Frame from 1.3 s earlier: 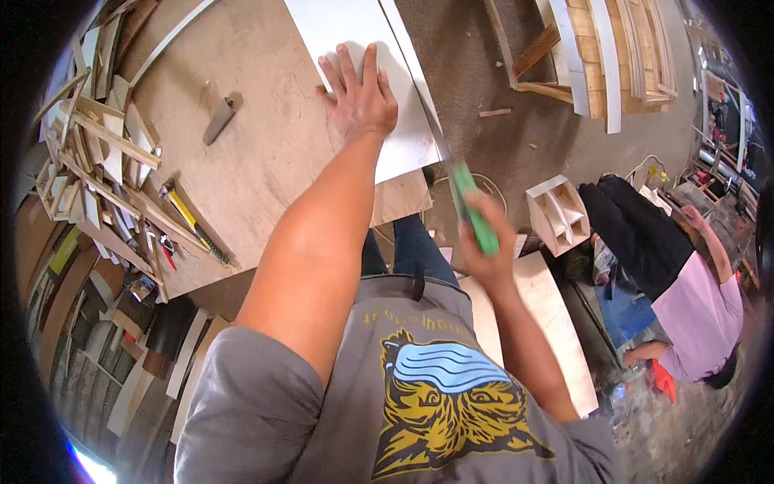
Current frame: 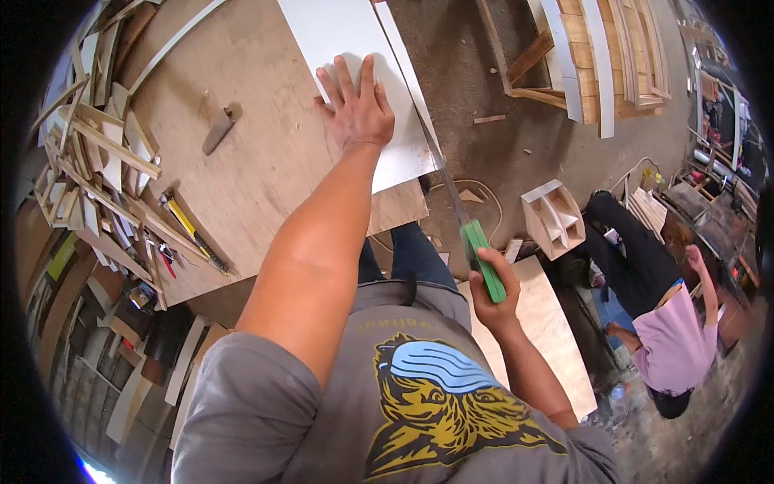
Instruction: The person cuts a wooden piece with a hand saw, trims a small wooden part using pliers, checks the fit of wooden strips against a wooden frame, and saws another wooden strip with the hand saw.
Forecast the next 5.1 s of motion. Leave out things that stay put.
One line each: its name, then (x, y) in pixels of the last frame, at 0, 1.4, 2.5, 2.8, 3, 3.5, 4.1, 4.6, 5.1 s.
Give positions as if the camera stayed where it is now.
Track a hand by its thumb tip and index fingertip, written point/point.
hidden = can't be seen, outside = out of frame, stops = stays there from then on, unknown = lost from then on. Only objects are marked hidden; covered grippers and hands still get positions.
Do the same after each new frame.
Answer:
hand saw with green handle: (457, 200) (436, 182) (511, 219) (514, 219) (496, 192) (351, 128) (287, 79) stops
right hand: (473, 265)/(476, 241) (448, 220)/(448, 188) (511, 259)/(522, 238) (511, 266)/(526, 248) (497, 267)/(510, 250) (402, 235)/(372, 228) (315, 169)/(300, 151) (408, 71)/(404, 57) (416, 29)/(413, 16)

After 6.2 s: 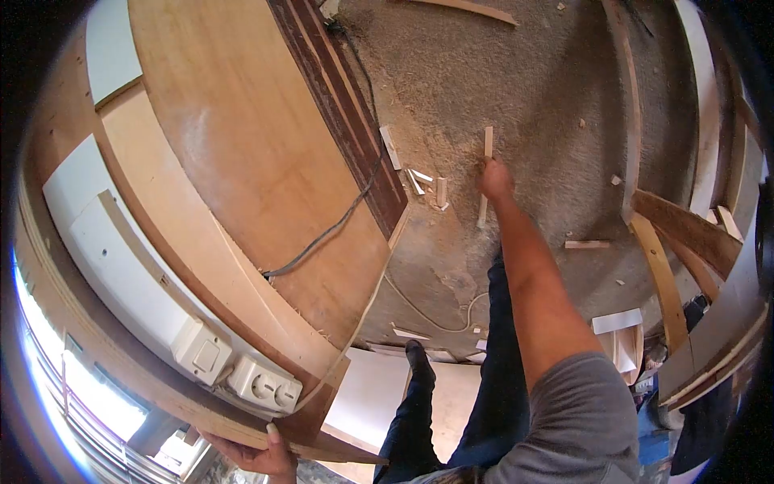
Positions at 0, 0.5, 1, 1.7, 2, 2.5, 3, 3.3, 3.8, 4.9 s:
short wooden strip with white face: (486, 177) (481, 291) outside (264, 475) (263, 456) (227, 423) (214, 403) (202, 396) (193, 404) (222, 435)
red-handled snips: (199, 361) (199, 361) (199, 361) (199, 361) (199, 361) (199, 361) (195, 360) (192, 375) (183, 404) (225, 430)
left hand: (265, 427)/(201, 424) (269, 439)/(195, 436) outside (265, 482)/(262, 476) (262, 464)/(261, 458) (224, 430)/(226, 424) (211, 410)/(213, 405) (200, 403)/(201, 397) (190, 412)/(183, 399) (228, 445)/(214, 431)
right hand: (482, 177)/(483, 160) (483, 313)/(500, 315) outside outside/(264, 483) (262, 463)/(257, 458) (211, 388)/(197, 373) (199, 370)/(196, 366) (195, 383)/(190, 381) (193, 414)/(189, 417) (230, 434)/(217, 432)

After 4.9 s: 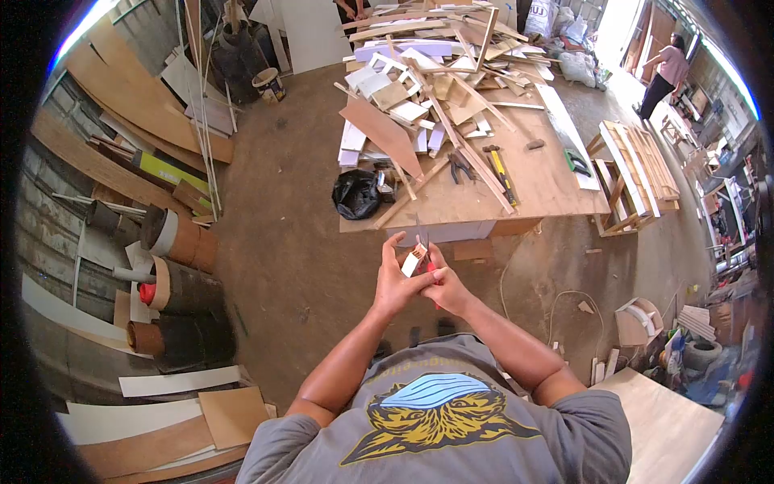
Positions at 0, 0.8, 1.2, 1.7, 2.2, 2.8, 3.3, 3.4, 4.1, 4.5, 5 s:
short wooden strip with white face: (411, 264) (308, 311) (320, 319) (324, 320) (323, 322) (327, 321) (326, 315) (328, 314) (326, 308) (318, 310) (316, 310)
red-handled snips: (427, 257) (367, 306) (363, 317) (367, 320) (368, 321) (367, 318) (375, 308) (372, 307) (358, 310) (372, 305) (364, 314)
left hand: (439, 272)/(405, 238) (315, 302)/(321, 300) (327, 320)/(336, 311) (332, 324)/(341, 316) (331, 327)/(339, 321) (335, 324)/(341, 322) (333, 319)/(339, 317) (334, 318)/(342, 316) (333, 309)/(340, 304) stops
right hand: (413, 289)/(417, 241) (363, 332)/(363, 301) (361, 337)/(363, 313) (366, 339)/(372, 322) (367, 336)/(370, 321) (368, 335)/(372, 321) (370, 326)/(377, 316) (370, 322)/(376, 309) (359, 330)/(365, 311) (368, 324)/(373, 305) (365, 333)/(371, 317)

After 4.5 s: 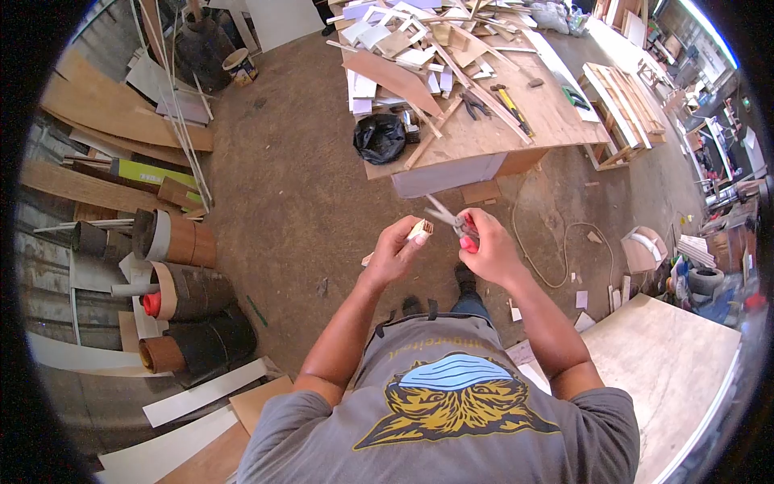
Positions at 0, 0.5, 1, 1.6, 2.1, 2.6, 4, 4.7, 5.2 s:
short wooden strip with white face: (403, 241) (399, 243) (396, 244) (396, 244) (404, 246) (413, 253) (413, 244) (424, 247) (427, 241)
red-handled snips: (457, 225) (451, 236) (460, 231) (461, 235) (473, 227) (462, 225) (460, 223) (460, 216) (473, 211)
left hand: (426, 236)/(427, 232) (426, 239)/(428, 232) (435, 240)/(432, 234) (436, 241)/(432, 235) (408, 210)/(427, 225) (422, 209)/(443, 240) (421, 204)/(437, 236) (430, 209)/(444, 241) (437, 194)/(453, 228)
right hand: (463, 243)/(466, 221) (461, 254)/(465, 234) (473, 248)/(471, 225) (473, 252)/(478, 238) (478, 244)/(481, 221) (478, 240)/(477, 214) (474, 236)/(480, 219) (473, 233)/(479, 218) (487, 227)/(491, 205)

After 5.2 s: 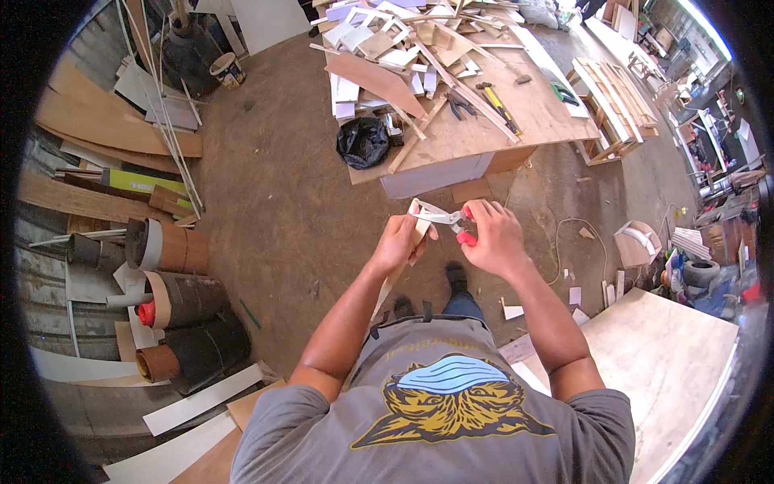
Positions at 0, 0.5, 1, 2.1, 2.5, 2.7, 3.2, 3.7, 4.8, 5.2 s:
short wooden strip with white face: (405, 252) (406, 251) (448, 222) (455, 135) (434, 113) (426, 120) (437, 114) (451, 103) (469, 78) (475, 94)
red-handled snips: (451, 220) (444, 228) (488, 211) (502, 129) (465, 112) (452, 115) (444, 106) stops
thin wooden strip: (489, 114) (489, 114) (489, 114) (489, 114) (489, 114) (489, 114) (489, 114) (472, 111) (503, 92) (501, 121)
thin brownish wooden strip: hidden hidden hidden (476, 101) (476, 101) (476, 101) (476, 101) (471, 98) (479, 73) (498, 94)
left hand: (414, 204)/(432, 238) (413, 217)/(428, 249) (462, 206)/(449, 229) (458, 125)/(457, 140) (443, 104)/(439, 117) (431, 110)/(428, 123) (440, 102)/(441, 117) (453, 91)/(451, 104) (461, 58)/(465, 68) (464, 73)/(468, 84)
right hand: (468, 235)/(471, 214) (453, 241)/(461, 226) (497, 225)/(504, 210) (506, 119)/(512, 119) (470, 98)/(477, 103) (462, 100)/(466, 100) (460, 90)/(456, 83) (481, 103)/(482, 94) (504, 72)/(503, 73) (499, 58)/(502, 50)

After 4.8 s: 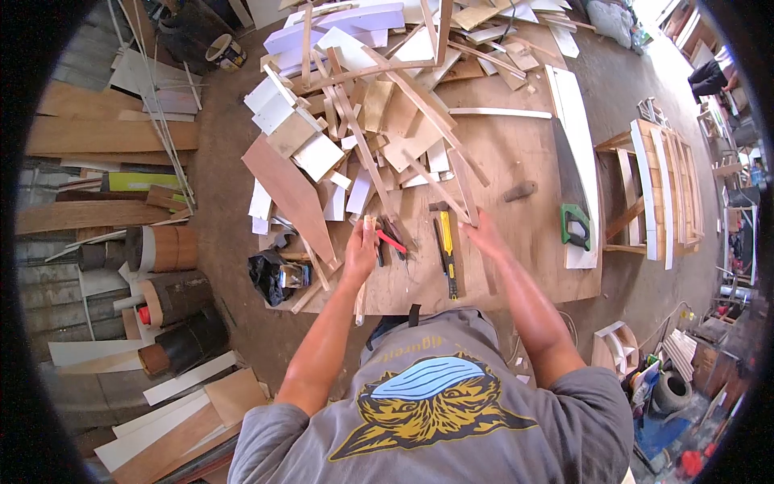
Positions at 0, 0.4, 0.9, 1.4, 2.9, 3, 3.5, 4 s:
short wooden strip with white face: (364, 269) (367, 293) (357, 313) (343, 357) (528, 416) (528, 415) (451, 395) (345, 364)
long pale wooden strip: (431, 111) (431, 111) (430, 112) (475, 174) (533, 297) (533, 298) (480, 328) (400, 302)
thin wooden strip: (472, 218) (455, 255) stops
thin brownish wooden strip: (438, 189) (462, 220) stops
left hand: (367, 221)/(378, 230) (367, 248)/(377, 256) (350, 271)/(363, 276) (331, 316)/(346, 318) (536, 408)/(541, 375) (539, 404)/(542, 374) (443, 365)/(438, 360) (321, 324)/(326, 323)
right hand: (459, 223)/(464, 213) (464, 188)/(477, 170) (468, 169)/(477, 165) (506, 230)/(520, 225) (576, 387)/(577, 375) (575, 387)/(577, 375) (547, 391)/(549, 380) (483, 357)/(486, 353)

